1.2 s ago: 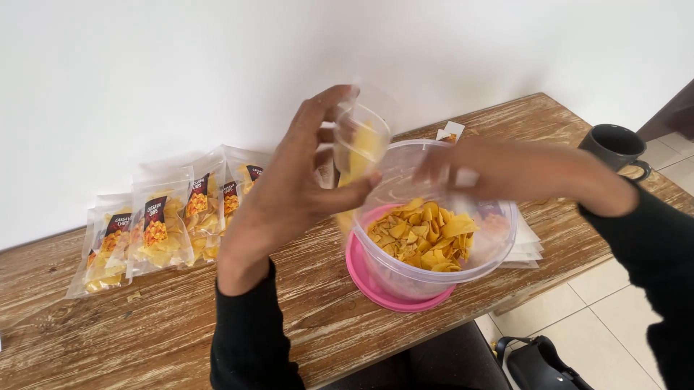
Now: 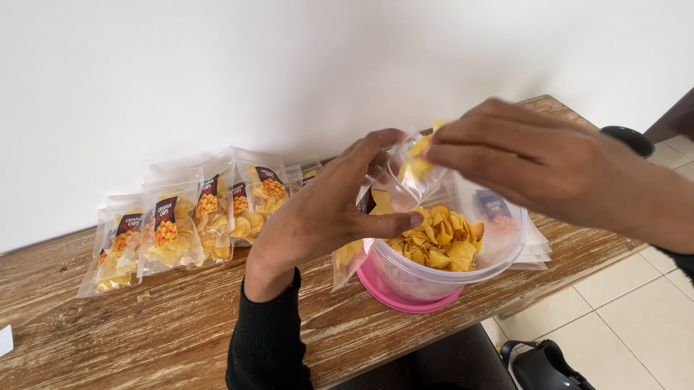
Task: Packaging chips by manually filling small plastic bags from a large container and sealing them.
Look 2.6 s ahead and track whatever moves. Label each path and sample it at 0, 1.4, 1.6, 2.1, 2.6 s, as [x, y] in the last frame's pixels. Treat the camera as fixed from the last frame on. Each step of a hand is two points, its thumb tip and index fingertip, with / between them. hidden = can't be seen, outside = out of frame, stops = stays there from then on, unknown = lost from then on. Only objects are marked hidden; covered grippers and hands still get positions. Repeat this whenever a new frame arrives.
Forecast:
clear plastic chip bag: [382, 200] [378, 175] [351, 139] [363, 159] [369, 175]
handful of yellow chips: [424, 151] [400, 163] hidden hidden hidden
left hand: [416, 224]/[404, 138] [412, 202]/[391, 124] [385, 172]/[342, 85] [400, 183]/[364, 112] [404, 204]/[377, 127]
right hand: [458, 168]/[430, 154] [472, 162]/[419, 160] [464, 126]/[437, 130] [452, 282]/[400, 264] [448, 224]/[446, 226]

